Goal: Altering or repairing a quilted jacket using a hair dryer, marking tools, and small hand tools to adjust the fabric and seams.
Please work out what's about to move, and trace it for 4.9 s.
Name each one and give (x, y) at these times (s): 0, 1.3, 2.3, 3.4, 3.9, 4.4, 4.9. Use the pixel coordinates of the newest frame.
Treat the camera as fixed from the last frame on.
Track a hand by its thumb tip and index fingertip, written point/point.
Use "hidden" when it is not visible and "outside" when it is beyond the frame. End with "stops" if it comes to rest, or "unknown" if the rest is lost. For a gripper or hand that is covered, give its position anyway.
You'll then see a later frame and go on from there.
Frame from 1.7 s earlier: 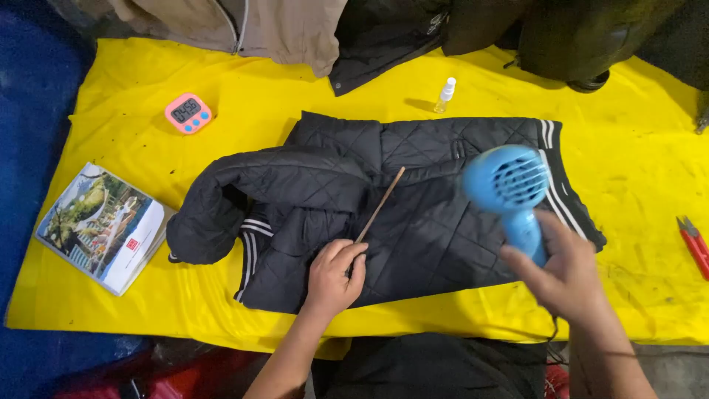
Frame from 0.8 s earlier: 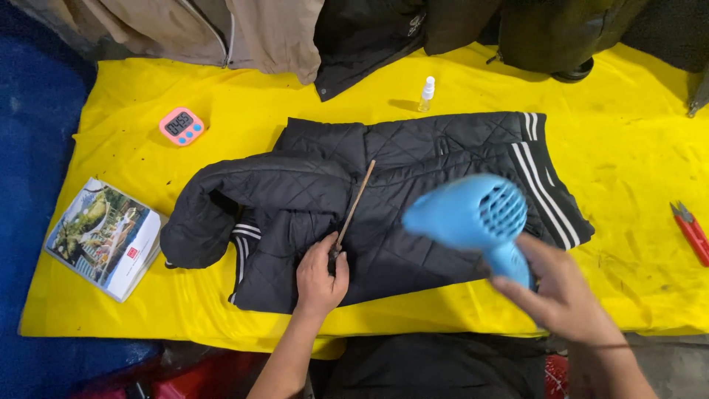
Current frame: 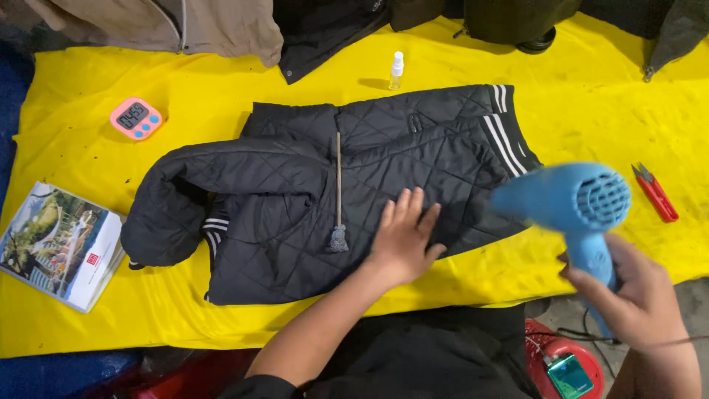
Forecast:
blue hair dryer: (576, 211) (446, 233) (580, 118) (545, 97) stops
wooden stick with gray cloth tip: (338, 193) (338, 193) (338, 193) (424, 172) (520, 147) (439, 210) (437, 189)
left hand: (444, 246)/(437, 203) (408, 264)/(400, 218) (375, 243)/(365, 216) (399, 226)/(384, 215) (367, 217)/(356, 190) stops
right hand: (565, 276)/(569, 249) (478, 289)/(464, 278) (558, 170)/(592, 154) (384, 194)/(381, 193) (473, 158)/(480, 162) (389, 202)/(392, 194) (385, 189)/(384, 175)

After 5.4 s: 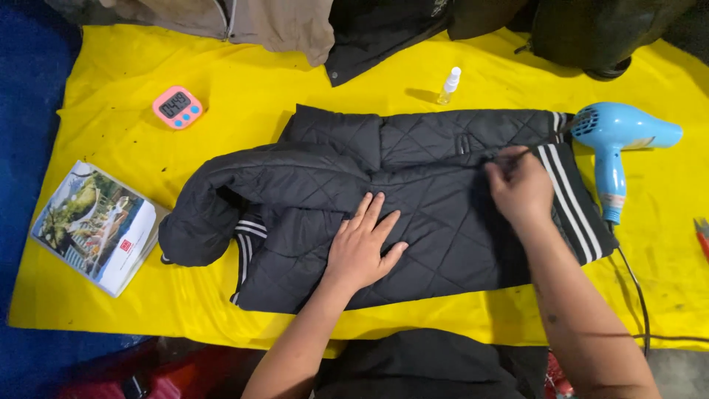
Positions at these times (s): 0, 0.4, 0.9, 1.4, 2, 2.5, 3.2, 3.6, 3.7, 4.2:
wooden stick with gray cloth tip: (532, 147) (460, 162) (450, 208) (521, 173) (549, 176) (555, 206) (562, 217) (471, 250) (498, 230) (495, 229)
right hand: (490, 169)/(502, 161) (429, 178)/(435, 168) (415, 207)/(415, 197) (461, 192)/(474, 177) (489, 202)/(501, 192) (499, 219)/(510, 211) (515, 226)/(521, 215) (438, 261)/(434, 247) (453, 255)/(458, 241) (427, 256)/(441, 246)

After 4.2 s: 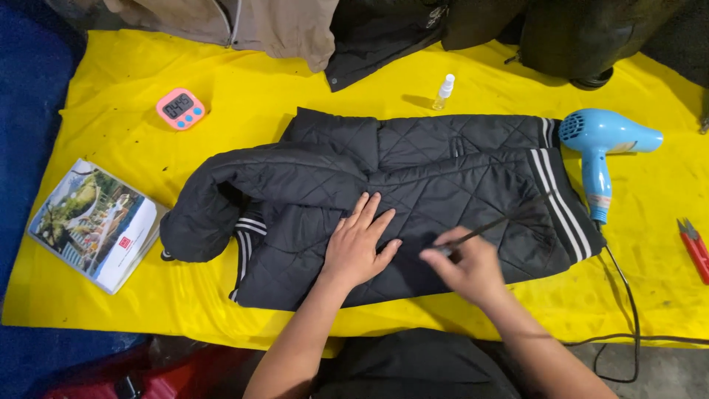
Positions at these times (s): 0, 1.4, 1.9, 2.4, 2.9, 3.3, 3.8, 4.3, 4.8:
wooden stick with gray cloth tip: (487, 226) (485, 255) (529, 254) (565, 224) (529, 212) (460, 200) (511, 161) (507, 152) (501, 196)
right hand: (422, 252)/(436, 243) (433, 269)/(444, 262) (464, 262)/(467, 258) (504, 234)/(516, 230) (481, 225)/(490, 219) (418, 209)/(420, 198) (475, 174)/(482, 165) (460, 170)/(468, 161) (462, 209)/(468, 201)

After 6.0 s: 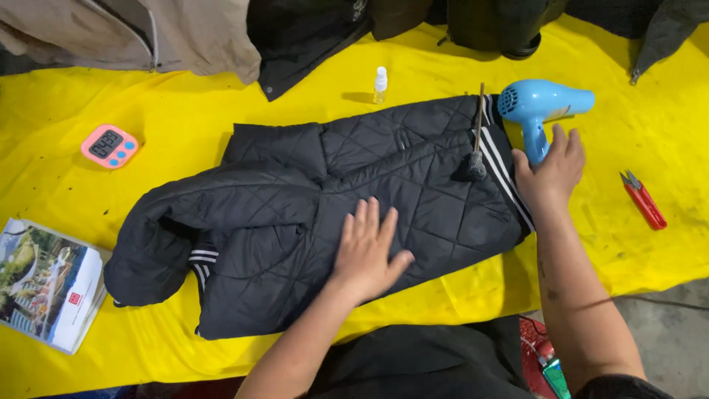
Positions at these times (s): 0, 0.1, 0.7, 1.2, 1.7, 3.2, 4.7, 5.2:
red thread snips: (644, 201) (644, 201) (644, 201) hidden hidden hidden (343, 208) (345, 204)
left hand: (410, 258)/(393, 212) (419, 284)/(409, 231) (382, 235)/(374, 197) (369, 261)/(350, 219) (286, 277)/(275, 257) (346, 248)/(339, 225) (318, 206)/(318, 183) (322, 204)/(320, 193)
right hand: (514, 155)/(558, 126) (490, 160)/(530, 125) (386, 232)/(394, 181) (391, 212)/(403, 166) (411, 198)/(418, 171) (577, 170)/(570, 197) (332, 216)/(337, 192) (333, 209)/(338, 193)

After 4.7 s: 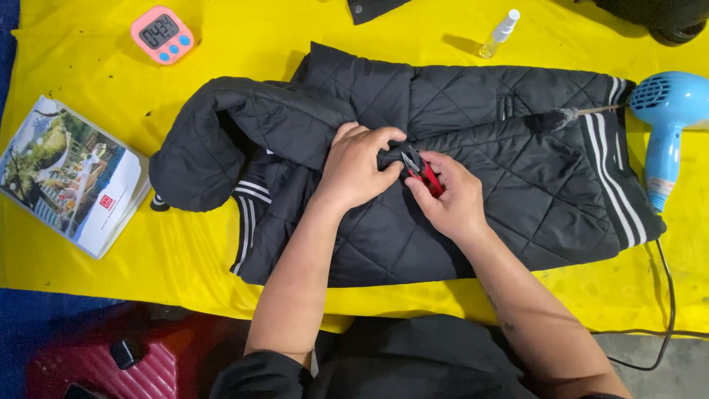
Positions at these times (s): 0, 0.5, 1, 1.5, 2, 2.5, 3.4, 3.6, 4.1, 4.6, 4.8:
red thread snips: (422, 173) (436, 168) (446, 171) (455, 165) (459, 168) (471, 164) (519, 152) (536, 141) (515, 167) (519, 161) (516, 159)
left hand: (396, 164)/(403, 136) (401, 163)/(401, 149) (403, 161)/(402, 149) (401, 159)/(401, 150) (401, 157)/(403, 149) (401, 158)/(403, 149) (422, 162)/(411, 141) (459, 160)/(444, 139) (462, 151)/(466, 146) (448, 151)/(458, 141) (447, 151)/(458, 144)
right hand: (409, 179)/(423, 152) (414, 172)/(423, 154) (420, 173)/(427, 155) (425, 173)/(435, 152) (431, 171)/(437, 155) (440, 167)/(450, 151) (485, 151)/(493, 134) (505, 143)/(510, 127) (473, 165)/(481, 143) stops

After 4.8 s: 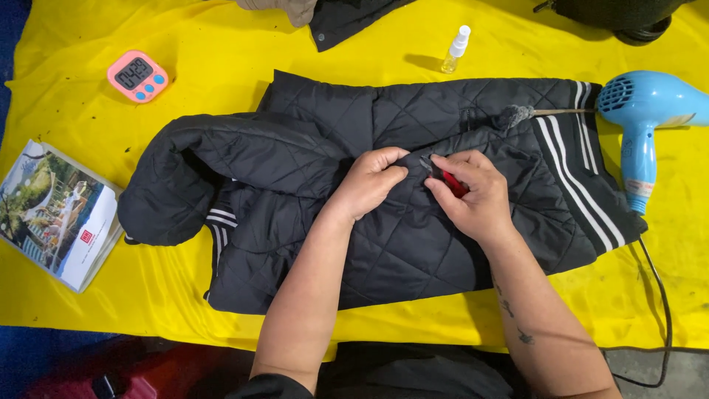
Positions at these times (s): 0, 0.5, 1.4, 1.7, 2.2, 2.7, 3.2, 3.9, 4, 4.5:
red thread snips: (446, 177) (451, 173) (447, 178) (447, 178) (454, 175) (463, 173) (473, 168) (562, 167) (556, 167) (551, 166)
left hand: (406, 170)/(418, 161) (414, 165)/(421, 162) (420, 171)/(426, 156) (419, 174)/(425, 157) (418, 172)/(426, 157) (419, 158)/(424, 156) (416, 157)/(419, 153) (315, 232)/(264, 190) (300, 233)/(249, 193) (272, 181)/(239, 189)
right hand: (431, 177)/(434, 156) (437, 174)/(446, 152) (434, 179)/(442, 154) (434, 178)/(439, 155) (442, 173)/(450, 152) (447, 173)/(454, 152) (459, 165)/(467, 148) (588, 127)/(582, 118) (583, 129)/(577, 120) (568, 127)/(567, 120)

